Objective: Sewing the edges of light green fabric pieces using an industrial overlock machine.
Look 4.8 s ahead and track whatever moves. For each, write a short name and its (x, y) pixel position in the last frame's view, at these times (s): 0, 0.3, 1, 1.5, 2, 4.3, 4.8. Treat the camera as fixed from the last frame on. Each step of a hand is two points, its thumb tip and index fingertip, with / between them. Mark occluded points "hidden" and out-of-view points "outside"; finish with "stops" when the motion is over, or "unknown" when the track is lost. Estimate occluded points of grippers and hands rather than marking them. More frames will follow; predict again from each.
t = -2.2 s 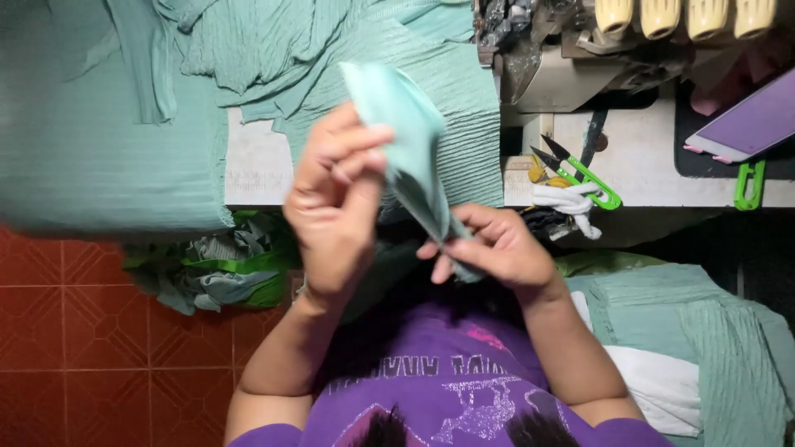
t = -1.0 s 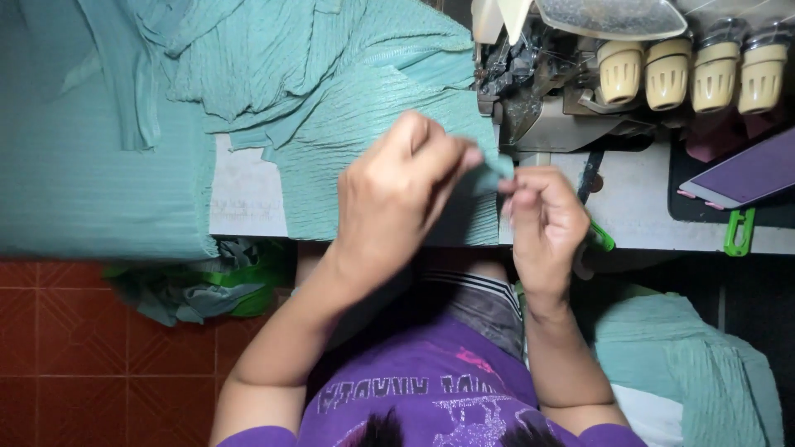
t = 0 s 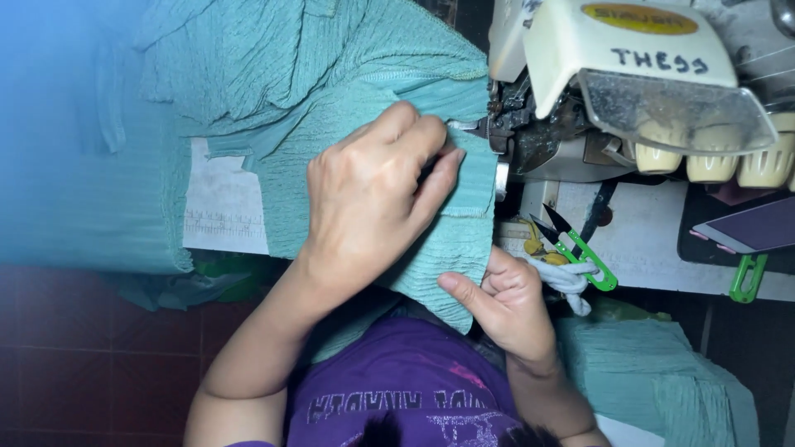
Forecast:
light green fabric strip: (468, 184) (479, 176) (471, 167) (476, 158) (456, 115) hidden hidden
large light green crinkled fabric panel: (342, 124) (342, 119) (359, 128) (332, 126) (340, 125) hidden (406, 188)
left hand: (456, 148)/(430, 157) (458, 133)/(436, 150) (476, 222)/(461, 188) (465, 167)/(439, 177) (485, 172)/(484, 177) unknown
right hand: (443, 280)/(441, 246) (451, 272)/(454, 235) (451, 264)/(450, 223) (448, 263)/(446, 225) (437, 265)/(436, 245) (407, 313)/(400, 285) (373, 310)/(367, 291)

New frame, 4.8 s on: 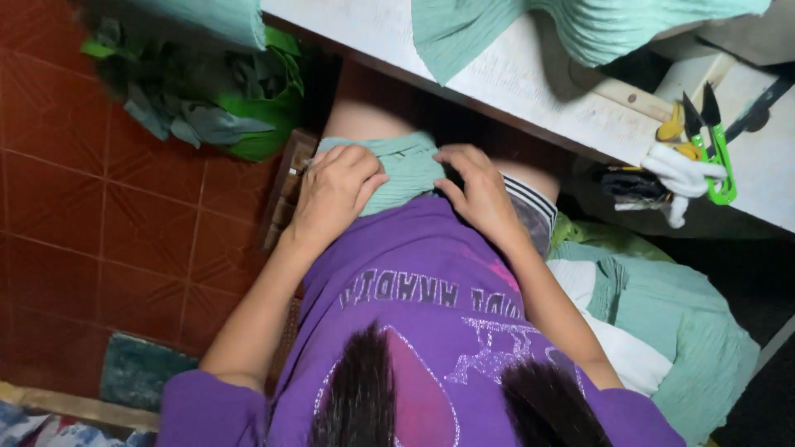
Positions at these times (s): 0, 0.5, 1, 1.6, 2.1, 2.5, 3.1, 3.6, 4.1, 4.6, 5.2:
large light green crinkled fabric panel: (584, 22) (584, 22) (584, 22) (584, 22) (584, 22) (584, 22) (584, 22) outside outside outside outside
light green fabric strip: (400, 168) (433, 200) (416, 194) (438, 202) (608, 176) outside outside outside outside outside hidden
left hand: (386, 178)/(378, 178) (465, 155)/(466, 153) (344, 194)/(346, 164) (444, 224)/(448, 184) (573, 190)/(617, 183) outside outside outside outside outside outside
right hand: (437, 181)/(436, 159) (469, 179)/(490, 139) (536, 202)/(523, 189) (452, 196)/(451, 196) (615, 128)/(612, 114) (646, 132)/(644, 118) outside outside outside outside (654, 93)/(669, 62)

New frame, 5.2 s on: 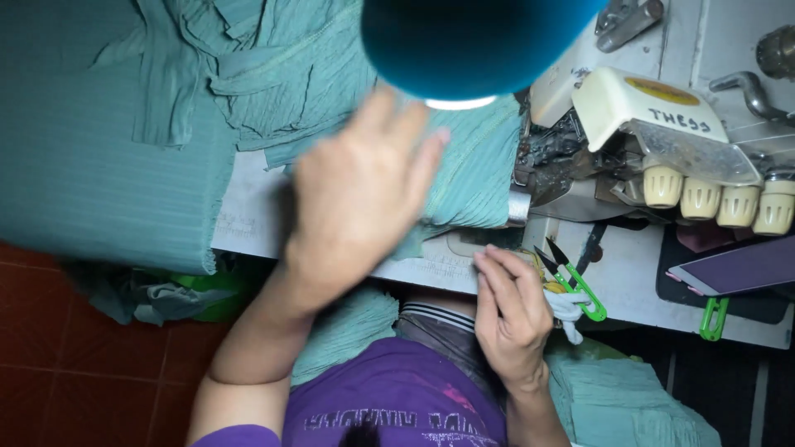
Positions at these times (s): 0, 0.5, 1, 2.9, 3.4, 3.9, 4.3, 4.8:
large light green crinkled fabric panel: (472, 155) (466, 101) stops
large light green crinkled fabric panel: (106, 186) (106, 186) hidden outside (513, 251) (463, 238) (464, 268) (464, 268)
right hand: (486, 268)/(483, 253) (452, 287)/(447, 275) (427, 307)/(411, 295) outside/(284, 401) (443, 306)/(440, 261) (423, 316)/(422, 300) (382, 331)/(378, 317) (384, 352)/(385, 333)

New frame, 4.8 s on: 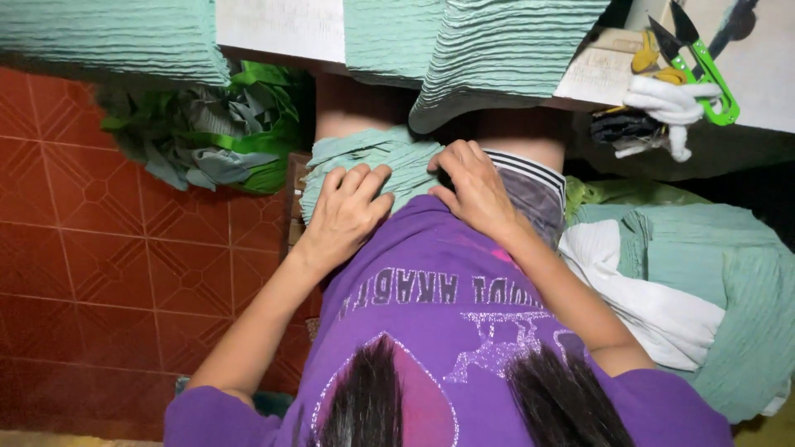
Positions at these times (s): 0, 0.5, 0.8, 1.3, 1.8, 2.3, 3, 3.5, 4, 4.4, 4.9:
large light green crinkled fabric panel: (491, 52) (491, 52) (491, 52) (491, 52) (491, 52) (512, 55) (519, 45) (540, 20) (549, 3) outside outside
light green fabric strip: (400, 168) (407, 149) (437, 18) outside outside outside outside outside outside outside outside
left hand: (396, 204)/(387, 199) (384, 149)/(379, 84) (449, 34)/outside outside outside outside outside outside outside outside outside
right hand: (431, 192)/(432, 171) (433, 193)/(416, 139) (495, 132)/(496, 129) outside outside (589, 5)/(602, 5) (564, 18)/outside (579, 4)/outside (580, 9)/outside (575, 21)/(580, 4) (556, 44)/outside

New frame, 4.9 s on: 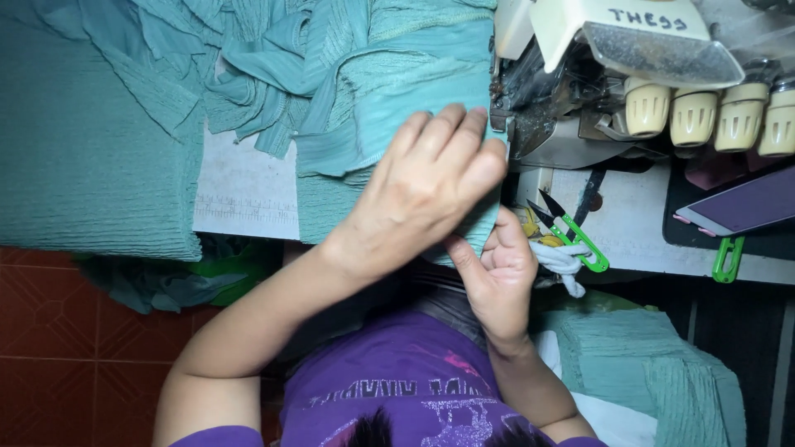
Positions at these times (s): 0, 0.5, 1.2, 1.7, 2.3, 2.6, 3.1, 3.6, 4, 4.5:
large light green crinkled fabric panel: (397, 106) (422, 170) (422, 101) (410, 94) (442, 14) stops
light green fabric strip: hidden hidden hidden hidden (331, 307) (345, 306) (359, 337) (447, 242) (502, 176) (490, 143)
left hand: (469, 154)/(490, 138) (453, 49)/outside outside (388, 137)/(381, 126) (317, 315)/(312, 303) (358, 353)/(338, 325) (355, 325)/(348, 331) (404, 211)/(394, 213) (487, 171)/(493, 124) (485, 98)/(466, 112)
right hand: (449, 240)/(474, 201) (450, 239)/(476, 207) (488, 176)/(486, 154) (445, 257)/(438, 248) (361, 290)/(354, 278) (367, 304)/(364, 301) (359, 335)/(346, 298) (488, 235)/(484, 222) (506, 145)/(494, 136) (588, 181)/(579, 169)

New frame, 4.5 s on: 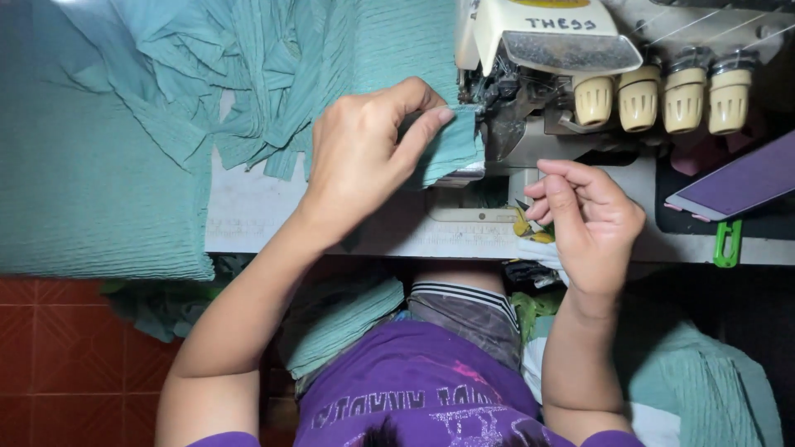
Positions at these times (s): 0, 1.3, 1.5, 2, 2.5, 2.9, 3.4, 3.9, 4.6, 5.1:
large light green crinkled fabric panel: (391, 50) (391, 50) (391, 50) (397, 32) (395, 12) (418, 75) (366, 55) (374, 97) (373, 107) (373, 107)
light green fabric strip: (450, 147) (450, 150) (446, 156) (448, 149) (444, 124) hidden hidden hidden hidden hidden
large light green crinkled fabric panel: (99, 199) (99, 199) (99, 199) (99, 199) (99, 199) (99, 199) (99, 199) (99, 199) (47, 211) (63, 265)
left hand: (443, 108)/(430, 122) (456, 115)/(447, 110) (450, 128)/(440, 135) (441, 106)/(445, 123) (435, 134)/(450, 102) (446, 120)/(438, 66) (414, 114)/(398, 79) (329, 43)/outside (165, 241)/(158, 247) (266, 335)/(283, 328)
right hand: (552, 175)/(544, 166) (521, 162)/(473, 153) (521, 167)/(471, 157) (519, 166)/(471, 154) (517, 147)/(471, 134) (506, 174)/(486, 157) (474, 210)/(455, 198) (471, 235)/(456, 224) (378, 286)/(357, 286) (253, 260)/(202, 298)

